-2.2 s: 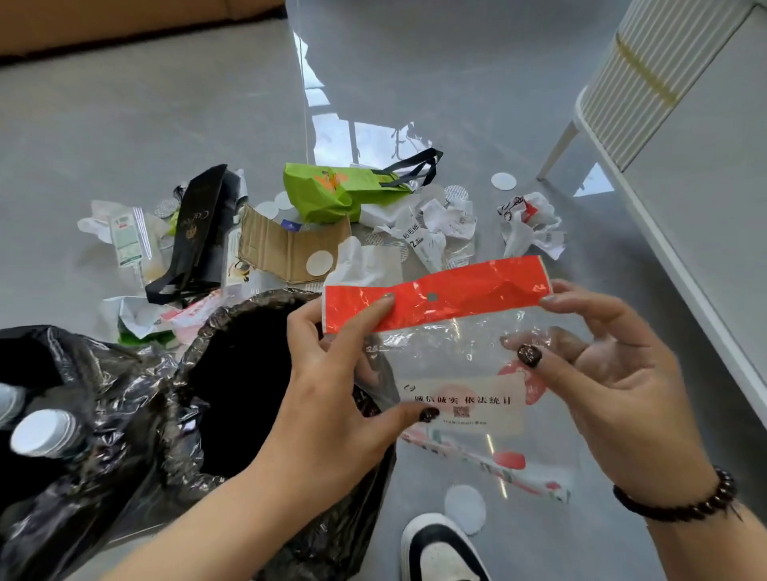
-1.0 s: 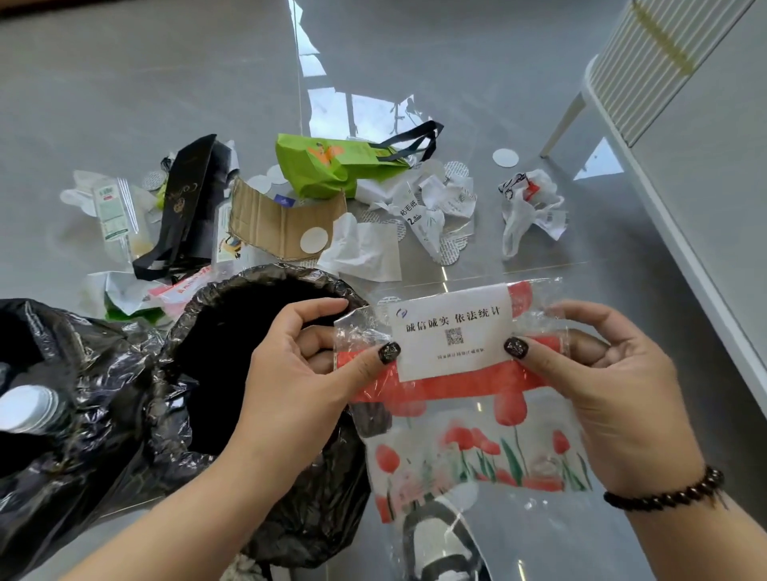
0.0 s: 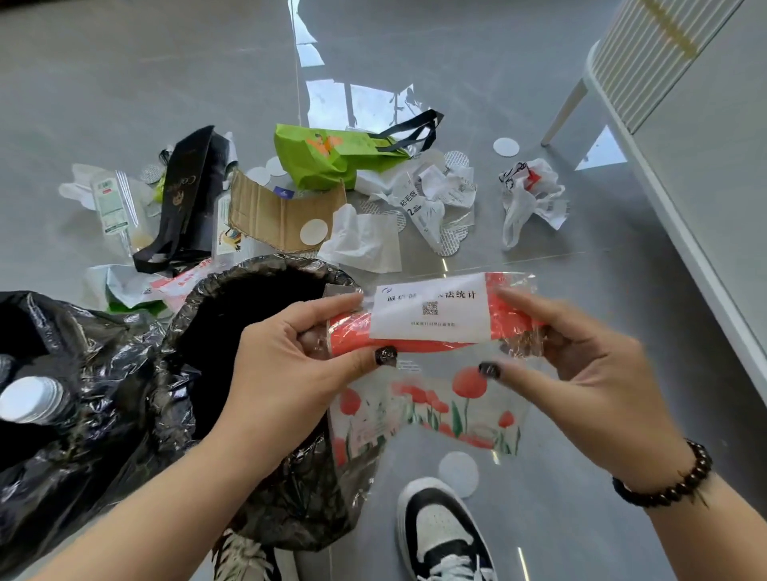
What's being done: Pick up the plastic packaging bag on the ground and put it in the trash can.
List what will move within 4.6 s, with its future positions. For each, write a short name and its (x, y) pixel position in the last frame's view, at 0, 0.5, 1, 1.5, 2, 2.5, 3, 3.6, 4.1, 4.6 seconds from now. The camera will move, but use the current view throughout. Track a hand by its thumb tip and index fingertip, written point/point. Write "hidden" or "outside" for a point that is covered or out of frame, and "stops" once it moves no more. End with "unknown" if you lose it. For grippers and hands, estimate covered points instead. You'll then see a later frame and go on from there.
clear plastic packaging bag with red tulip print: (431, 353) (479, 362) (446, 384) (462, 351) (436, 351) (411, 330) (352, 311) (325, 384) (320, 375) (320, 375)
left hand: (388, 364)/(366, 298) (406, 346)/(394, 353) (377, 336)/(368, 310) (393, 392)/(384, 343) (357, 313)/(344, 304) (355, 363)/(347, 307) (277, 312)/(267, 295) (213, 360)/(214, 327) (219, 382)/(212, 333) (219, 380)/(214, 334)
right hand: (493, 361)/(495, 291) (527, 320)/(526, 315) (535, 415)/(492, 339) (498, 353)/(511, 350) (510, 329)/(499, 280) (452, 375)/(455, 313) (378, 276)/(381, 249) (308, 345)/(309, 337) (458, 412)/(449, 394) (467, 484)/(452, 452)

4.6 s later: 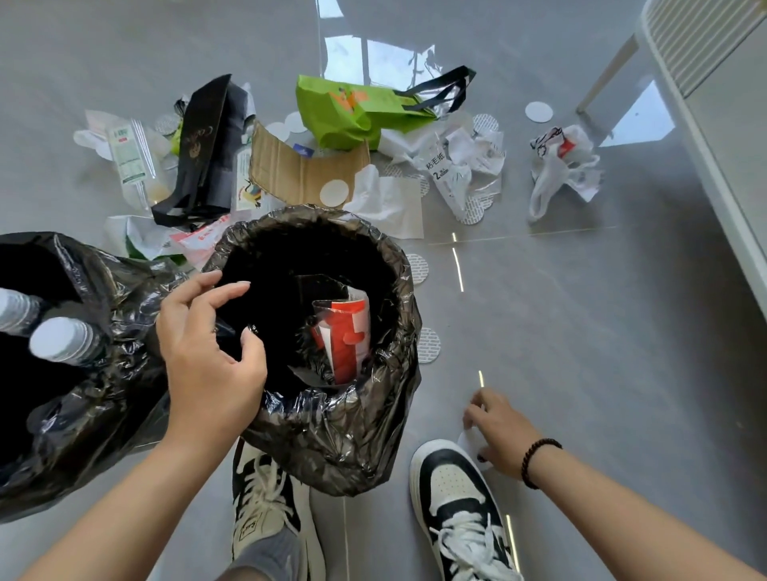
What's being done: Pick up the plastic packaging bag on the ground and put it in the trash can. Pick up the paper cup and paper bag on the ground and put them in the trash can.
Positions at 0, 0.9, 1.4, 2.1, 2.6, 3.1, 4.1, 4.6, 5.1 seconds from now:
round trash can with black liner: (314, 341) (306, 343) (496, 309) (586, 282) stops
white round paper discs: (473, 444) (417, 352) (415, 354) (411, 359) (350, 319) (402, 283) (397, 285) (403, 316) (391, 357)
white handled bag with green print: (144, 240) (144, 240) (144, 240) (144, 240) (221, 275) (247, 283) (213, 269) stops
left hand: (247, 330)/(244, 284) (271, 219)/(256, 243) (410, 237)/(390, 251) (337, 238)/(327, 244) (291, 335)/(290, 312) (333, 316)/(329, 316) (257, 358)/(251, 317) (240, 335)/(245, 315) (245, 345)/(259, 301)
right hand: (479, 449)/(465, 417) (420, 356)/(423, 336) (512, 388)/(505, 387) (407, 356)/(409, 350) (350, 313)/(353, 308) (405, 282)/(415, 274) (413, 285)/(405, 274) (410, 321)/(415, 318) (402, 358)/(404, 364)

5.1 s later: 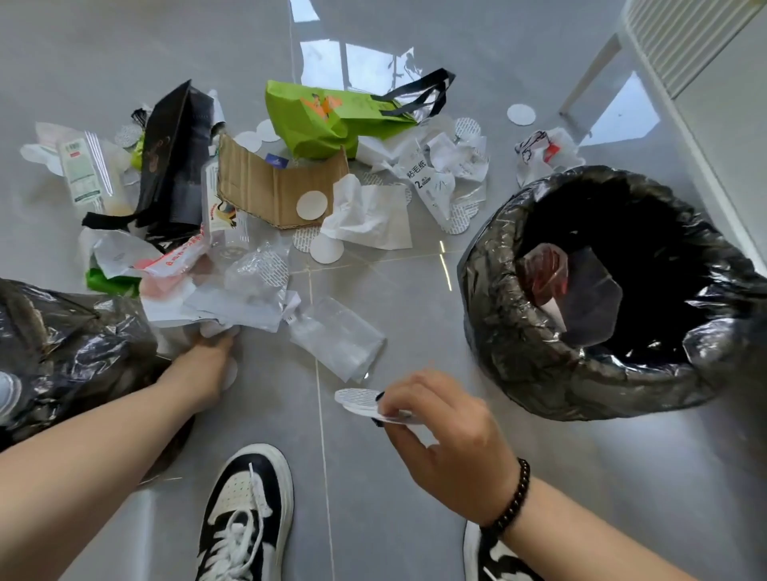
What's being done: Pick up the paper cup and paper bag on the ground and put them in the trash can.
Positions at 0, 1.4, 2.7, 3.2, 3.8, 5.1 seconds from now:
white round paper discs: (372, 405) (575, 235) hidden hidden hidden hidden
white handled bag with green print: (174, 294) (378, 297) hidden hidden hidden hidden
left hand: (217, 376)/(232, 325) (388, 353)/(384, 342) unknown
right hand: (386, 399)/(387, 405) (581, 246)/(591, 235) (274, 500)/(227, 444) (459, 460)/(377, 403) unknown

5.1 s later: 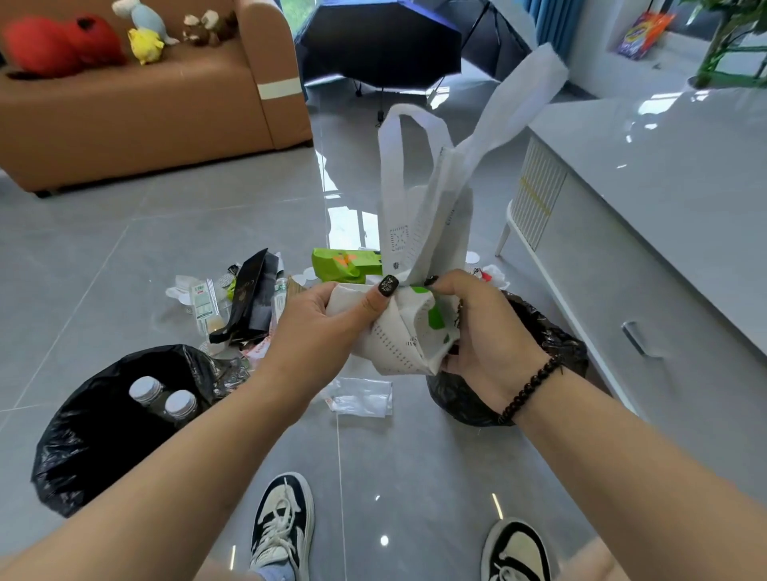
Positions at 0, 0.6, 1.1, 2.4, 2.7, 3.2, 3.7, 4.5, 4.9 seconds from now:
white handled bag with green print: (413, 300) (401, 307) (410, 327) (442, 320) (509, 309) (470, 338) (491, 333) stops
left hand: (385, 286)/(388, 295) (387, 292)/(408, 292) (399, 328)/(399, 286) (420, 323)/(415, 331) (405, 373)/(399, 349) (392, 360)/(399, 338) (388, 361)/(386, 343) (320, 352)/(316, 352) (306, 414)/(311, 401)
right hand: (422, 289)/(401, 285) (397, 324)/(390, 297) (410, 337)/(398, 341) (454, 312)/(449, 282) (495, 298)/(525, 275) (467, 360)/(484, 347) (499, 336)/(504, 328) (385, 339)/(393, 342) (378, 422)/(371, 414)

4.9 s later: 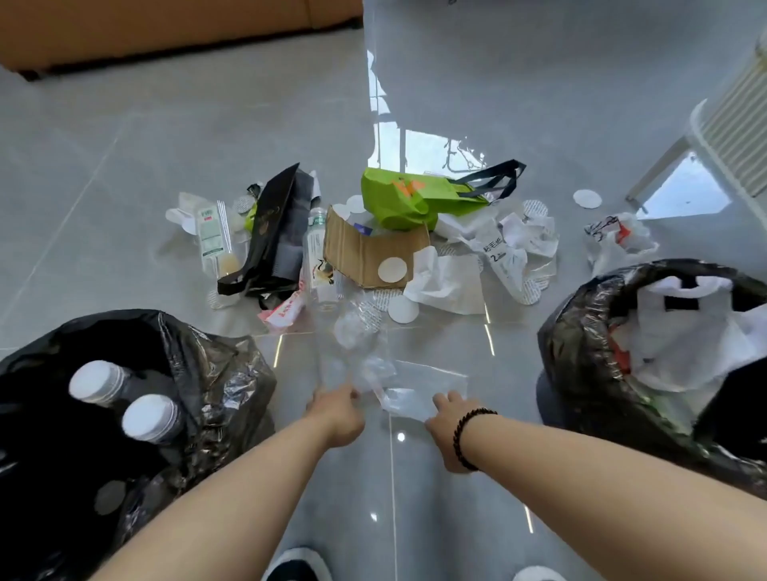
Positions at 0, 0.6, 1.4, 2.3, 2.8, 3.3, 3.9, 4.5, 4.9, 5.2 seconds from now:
larger frosted plastic pouch: (342, 365) (342, 365) (422, 352) (431, 421) (457, 431) (442, 430) (437, 433) (439, 419) (453, 430) (490, 411)
left hand: (349, 419)/(356, 394) (344, 431)/(348, 387) (363, 354)/(358, 328) (406, 402)/(411, 393) (439, 406)/(425, 380) (390, 390)/(412, 375) (409, 424)/(404, 398) (385, 411)/(401, 408) (424, 418)/(414, 388) (442, 418)/(446, 386)
right hand: (459, 450)/(444, 428) (462, 455)/(444, 402) (457, 400)/(464, 403) (445, 424)/(441, 408) (465, 410)/(475, 386) (503, 398)/(495, 380) (492, 432)/(464, 397) (491, 388)/(445, 410) (483, 443)/(476, 424) (514, 408)/(518, 396)

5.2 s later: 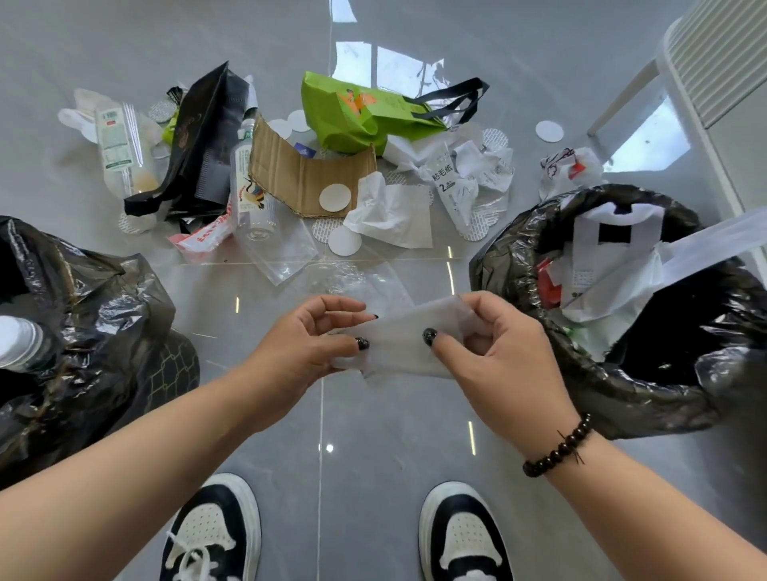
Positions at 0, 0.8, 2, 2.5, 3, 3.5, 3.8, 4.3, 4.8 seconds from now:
larger frosted plastic pouch: (410, 339) (595, 284) (585, 271) stops
small translucent plastic pouch: (381, 291) (381, 291) (390, 303) (410, 318) (456, 340) (418, 326) (396, 348) (394, 343) (407, 341)
left hand: (360, 346)/(366, 313) (412, 355)/(425, 344) (398, 339)/(394, 318) (389, 339)/(405, 317) (409, 356)/(444, 333) (383, 340)/(364, 311) (344, 329)/(344, 332) (326, 349)/(354, 331) (367, 331)/(359, 310)
right hand: (429, 333)/(433, 321) (597, 277)/(609, 248) (459, 360)/(435, 355) (476, 366)/(465, 326) (484, 357)/(477, 331) (464, 354)/(465, 330) (426, 367)/(422, 340) (443, 354)/(428, 336) (452, 339)/(450, 313)

